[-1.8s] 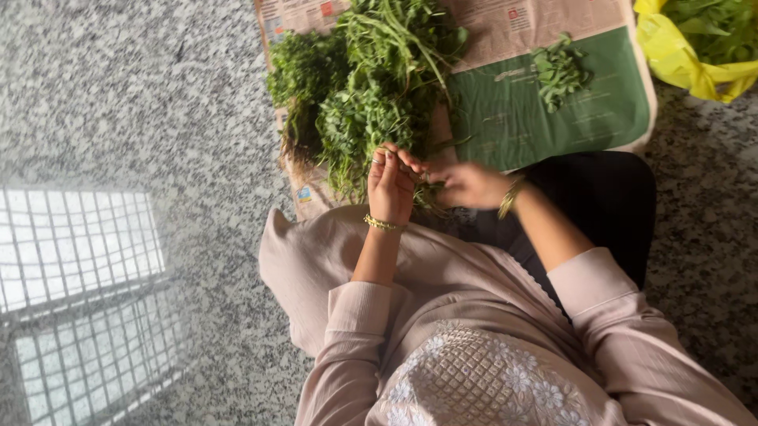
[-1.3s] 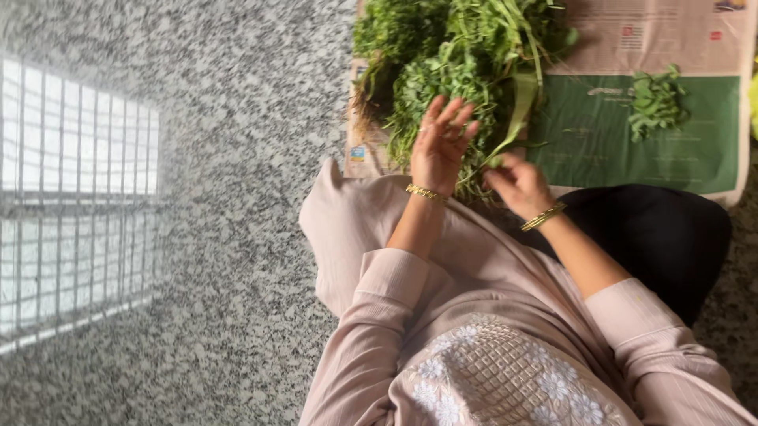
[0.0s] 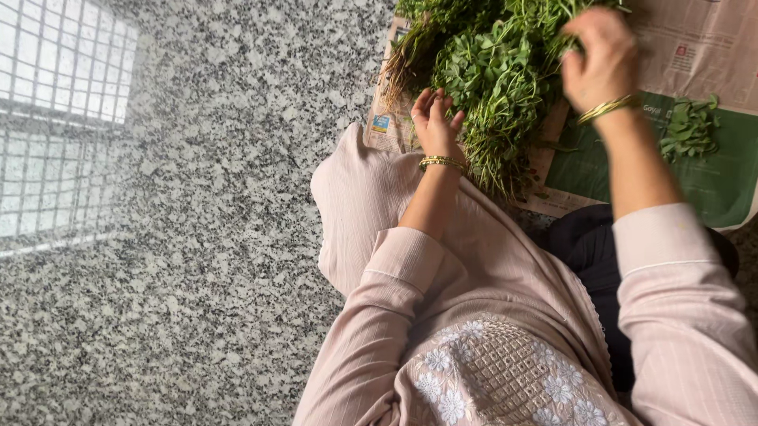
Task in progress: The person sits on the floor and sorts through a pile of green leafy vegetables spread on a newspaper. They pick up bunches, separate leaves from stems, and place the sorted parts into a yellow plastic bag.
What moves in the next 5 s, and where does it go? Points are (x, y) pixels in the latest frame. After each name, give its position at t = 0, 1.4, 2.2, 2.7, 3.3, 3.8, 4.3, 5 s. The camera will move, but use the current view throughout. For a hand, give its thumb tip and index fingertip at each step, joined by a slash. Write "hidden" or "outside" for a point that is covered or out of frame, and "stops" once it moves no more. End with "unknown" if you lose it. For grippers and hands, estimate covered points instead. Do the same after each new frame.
leafy fenugreek sprig: hidden (503, 74) (499, 109) (554, 113) (548, 127) (549, 126) (552, 125) (577, 136)
small handful of plucked leaves: hidden hidden hidden hidden (578, 167) (573, 167) (587, 164) (595, 167)
left hand: (437, 99)/(429, 92) (496, 109)/(491, 106) (500, 103)/(503, 99) (544, 139)/(532, 136) (547, 160)/(541, 154) (553, 165)/(548, 149) (549, 166)/(549, 156) (559, 182)/(563, 168)
right hand: (572, 52)/(570, 39) (523, 167)/(510, 131) (515, 171)/(509, 137) (562, 171)/(565, 153) (563, 172)/(569, 162) (558, 174)/(555, 167) (580, 170)/(568, 169) (581, 170)/(573, 161)

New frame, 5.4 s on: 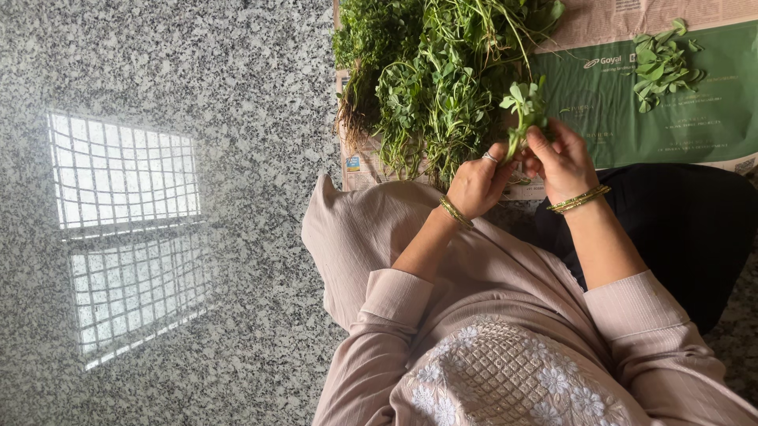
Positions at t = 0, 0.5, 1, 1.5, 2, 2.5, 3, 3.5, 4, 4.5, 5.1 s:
leafy fenugreek sprig: (521, 114) (494, 121) (485, 117) (490, 109) (490, 112) (502, 110) (515, 117) (524, 113) (554, 113) (530, 109) (528, 111)
small handful of plucked leaves: (526, 141) (518, 147) (530, 132) (712, 64) hidden hidden hidden hidden hidden hidden hidden
left hand: (511, 164)/(510, 151) (493, 140)/(501, 159) (494, 146)/(499, 163) (498, 150)/(510, 134) (500, 154)/(508, 158) (503, 153)/(500, 150) (512, 156)/(513, 148) (513, 159)/(515, 166) (508, 147)/(515, 132) (514, 142)/(508, 129) (513, 151)/(512, 133)
right hand: (532, 133)/(526, 127) (505, 150)/(512, 141) (526, 140)/(522, 143) (701, 60)/(704, 46) (716, 53)/(711, 47) (508, 145)/(521, 125) (520, 142)/(523, 135) (540, 135)/(534, 132) (556, 129)/(560, 136) (542, 134)/(536, 130) (516, 142)/(524, 133)

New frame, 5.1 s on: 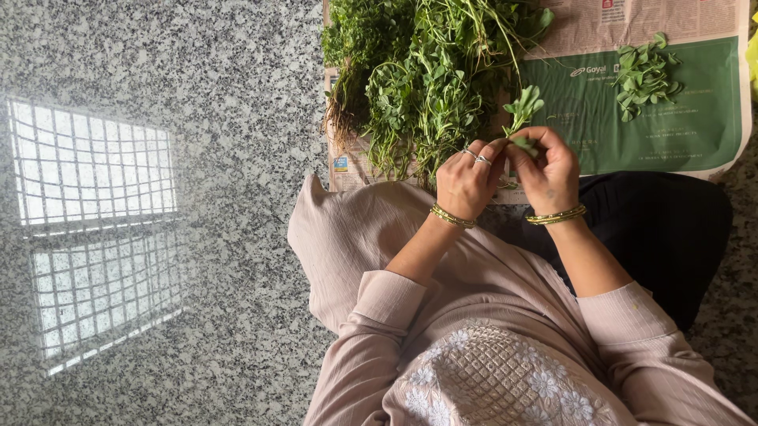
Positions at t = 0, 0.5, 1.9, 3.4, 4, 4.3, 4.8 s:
leafy fenugreek sprig: (520, 117) (515, 137) (519, 132) (504, 152) (472, 145) (473, 142) (464, 138)
left hand: (504, 156)/(504, 138) (502, 152)/(502, 148) (505, 159)/(512, 164) (499, 167)/(493, 165) (476, 145)/(483, 150) (474, 145)/(484, 147) (466, 138)/(480, 141)
right hand: (507, 147)/(514, 139) (519, 138)/(517, 143) (533, 140)/(531, 139) (504, 155)/(520, 152) (619, 85)/(609, 93) (690, 63)/(700, 46) (693, 73)/(700, 67)

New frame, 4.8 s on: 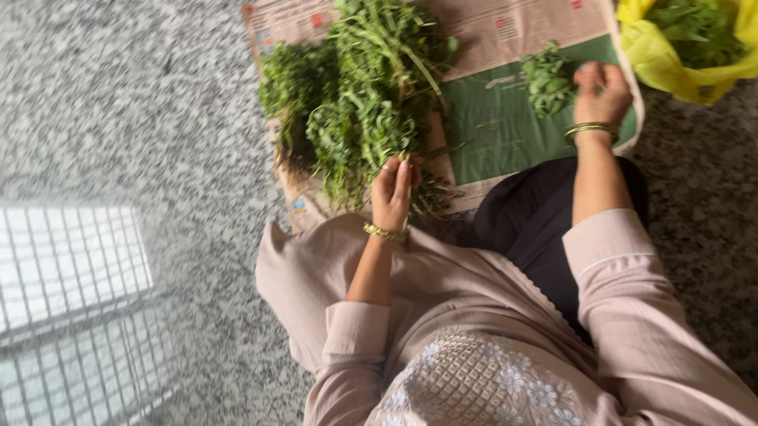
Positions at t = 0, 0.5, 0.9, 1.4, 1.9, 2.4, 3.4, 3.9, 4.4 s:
leafy fenugreek sprig: (404, 162) (384, 191) (402, 100) hidden hidden hidden hidden hidden hidden
branched leafy fenugreek sprig: hidden hidden hidden hidden (369, 140) (363, 135) (339, 125) (295, 151) (299, 158)
left hand: (405, 162)/(419, 162) (339, 152)/(351, 143) (321, 148)/(323, 128) (373, 142)/(371, 140) (383, 146)/(376, 146) (382, 141)/(370, 141) (370, 146)/(374, 142) (334, 167)/(342, 153) (337, 189)/(348, 178)
right hand: (586, 70)/(590, 64) (413, 201)/(399, 197) (421, 136)/(414, 134) (433, 142)/(436, 104) (436, 191)/(433, 169) (429, 201)/(422, 185) (431, 232)/(409, 215) (439, 229)/(412, 219) (414, 214)/(401, 212)

